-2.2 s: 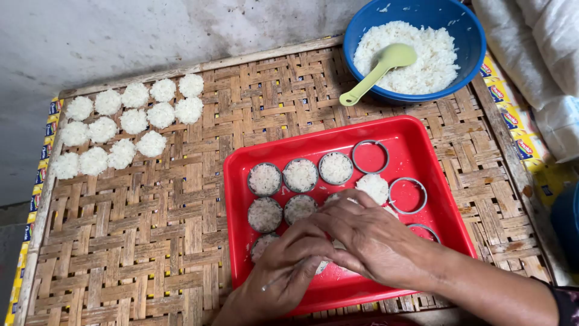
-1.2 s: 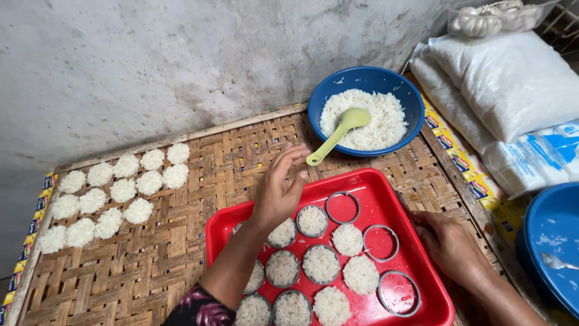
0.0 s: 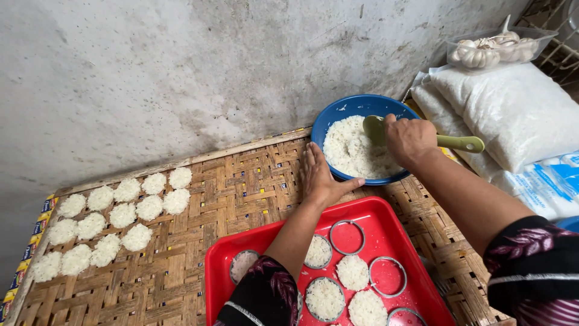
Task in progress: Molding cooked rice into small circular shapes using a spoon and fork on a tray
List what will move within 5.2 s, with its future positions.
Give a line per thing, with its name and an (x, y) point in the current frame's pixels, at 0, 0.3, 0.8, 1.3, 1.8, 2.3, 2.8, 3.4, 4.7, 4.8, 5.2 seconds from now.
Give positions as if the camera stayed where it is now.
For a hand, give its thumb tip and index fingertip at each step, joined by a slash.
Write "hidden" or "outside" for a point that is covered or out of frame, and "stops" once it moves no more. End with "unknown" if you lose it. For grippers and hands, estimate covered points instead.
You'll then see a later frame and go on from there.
light green plastic spoon: (422, 138) (404, 145) (359, 154) (372, 157) (342, 194) (332, 243) (322, 277) (327, 288) (323, 286) (321, 283) (316, 282)
left hand: (364, 181)/(313, 143) (365, 185)/(313, 145) (364, 185)/(313, 144) (348, 165)/(328, 142) (341, 208)/(349, 197) (326, 262)/(337, 247) (315, 303)/(327, 287) (316, 315)/(329, 303) (313, 313)/(326, 293) (306, 307)/(320, 291) (303, 305)/(316, 290)
right hand: (403, 132)/(397, 118) (379, 144)/(373, 136) (362, 161)/(361, 163) (368, 140)/(375, 144) (347, 178)/(377, 119) (340, 204)/(335, 203) (353, 245)/(333, 229) (375, 268)/(349, 234) (364, 249)/(364, 240) (370, 247)/(364, 231) (370, 252)/(363, 230)

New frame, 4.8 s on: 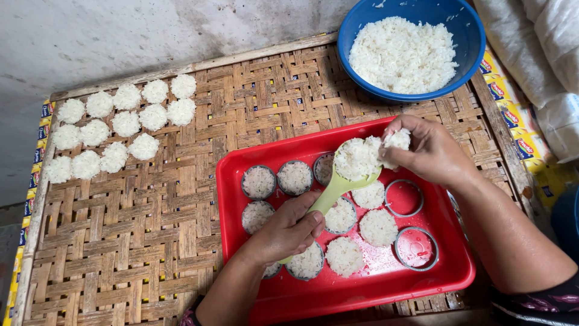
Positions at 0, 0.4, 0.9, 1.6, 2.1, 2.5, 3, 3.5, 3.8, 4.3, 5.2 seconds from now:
light green plastic spoon: (332, 193) (326, 192) (317, 189) (314, 185) (317, 191) (316, 190) (312, 184) (314, 185) (327, 196) (333, 198) (333, 201)
left hand: (315, 214)/(330, 201) (312, 212)/(326, 199) (305, 206)/(321, 193) (301, 205)/(317, 188) (304, 209)/(320, 195) (304, 206)/(321, 194) (300, 204)/(315, 189) (302, 205)/(317, 190) (312, 214)/(326, 201) (317, 219)/(330, 203) (321, 224)/(338, 206)
right hand: (391, 159)/(387, 141) (390, 164)/(387, 140) (388, 166)/(383, 138) (375, 158)/(371, 155) (376, 152)/(373, 129) (377, 150)/(374, 137) (379, 155)/(370, 151) (384, 153)/(371, 153) (342, 182)/(349, 136) (374, 131)/(368, 131) (381, 165)/(373, 153)

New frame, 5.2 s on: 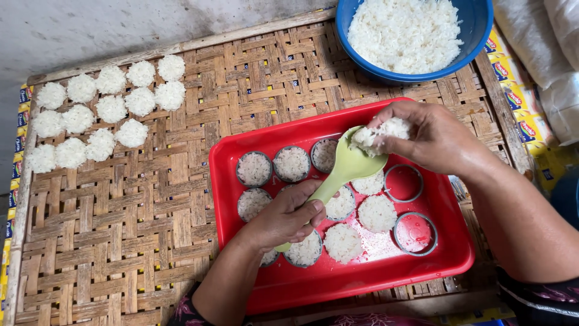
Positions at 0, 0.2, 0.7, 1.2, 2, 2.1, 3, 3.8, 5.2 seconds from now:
light green plastic spoon: (332, 184) (334, 185) (339, 186) (336, 184) (326, 179) (325, 178) (315, 176) (318, 177) (376, 223)
left hand: (320, 206)/(337, 189) (320, 208)/(336, 193) (323, 209)/(338, 197) (321, 208)/(337, 192) (313, 203)/(329, 187) (312, 202)/(328, 186) (304, 197)/(319, 182) (309, 199)/(323, 184) (337, 249)/(350, 222)
right hand: (383, 146)/(374, 133) (396, 156)/(386, 132) (407, 145)/(398, 133) (411, 155)/(385, 135) (413, 187)/(406, 176) (408, 184)/(408, 179) (406, 142)/(404, 140) (402, 182)/(401, 183) (447, 236)/(436, 210)

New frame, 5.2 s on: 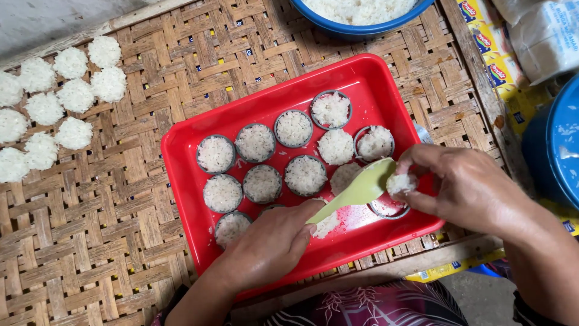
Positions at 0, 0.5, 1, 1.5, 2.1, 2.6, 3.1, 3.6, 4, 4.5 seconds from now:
light green plastic spoon: (344, 198) (334, 192) (296, 111) outside outside outside outside outside outside (323, 148)
left hand: (306, 233)/(318, 201) (303, 228)/(314, 201) (271, 149)/(295, 115) outside outside outside outside/(323, 10) outside (296, 7)/outside (308, 170)/(318, 136)
right hand: (418, 200)/(406, 175) (403, 201)/(398, 188) (415, 90)/(413, 85) outside outside outside outside outside outside (370, 80)/(380, 87)

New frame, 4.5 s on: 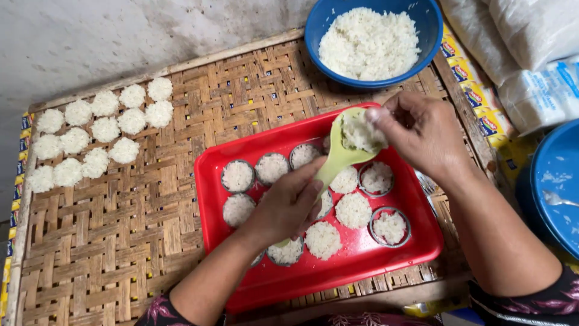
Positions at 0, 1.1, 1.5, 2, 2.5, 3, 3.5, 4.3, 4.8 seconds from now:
light green plastic spoon: (330, 168) (340, 258) (333, 260) (325, 254) (322, 252) (319, 248) (317, 249) (314, 244) (333, 250)
left hand: (316, 186)/(327, 158) (323, 282)/(335, 252) (316, 282)/(334, 254) (307, 275)/(327, 248) (305, 272)/(321, 246) (301, 269)/(317, 244) (300, 271)/(316, 244) (300, 267)/(311, 240) (319, 272)/(329, 244)
right hand: (373, 115)/(382, 122) (389, 234)/(375, 222) (409, 242)/(395, 227) (408, 255)/(392, 235) (397, 252)/(393, 238) (391, 250)/(385, 227) (395, 233)/(388, 223) (402, 248)/(392, 238) (400, 246)/(397, 240)

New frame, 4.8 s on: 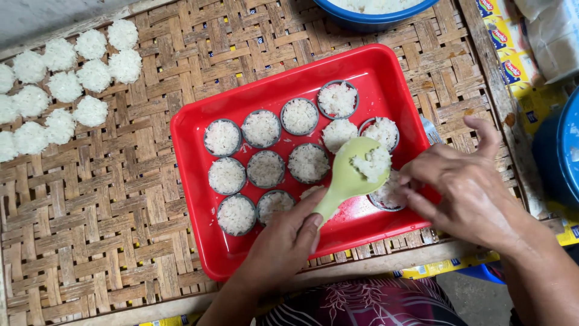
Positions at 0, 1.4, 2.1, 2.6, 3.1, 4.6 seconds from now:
light green plastic spoon: (331, 199) (292, 161) (286, 158) (287, 158) (287, 156) (341, 71)
left hand: (315, 223)/(326, 193) (282, 191)/(291, 153) (279, 189)/(285, 149) (279, 189)/(286, 151) (279, 187)/(285, 150) (311, 179)/(265, 118)
right hand: (406, 191)/(403, 186) (378, 138)/(390, 134) (355, 118)/(343, 118) (383, 125)/(382, 117) (400, 139)/(393, 132) (352, 60)/(340, 79)

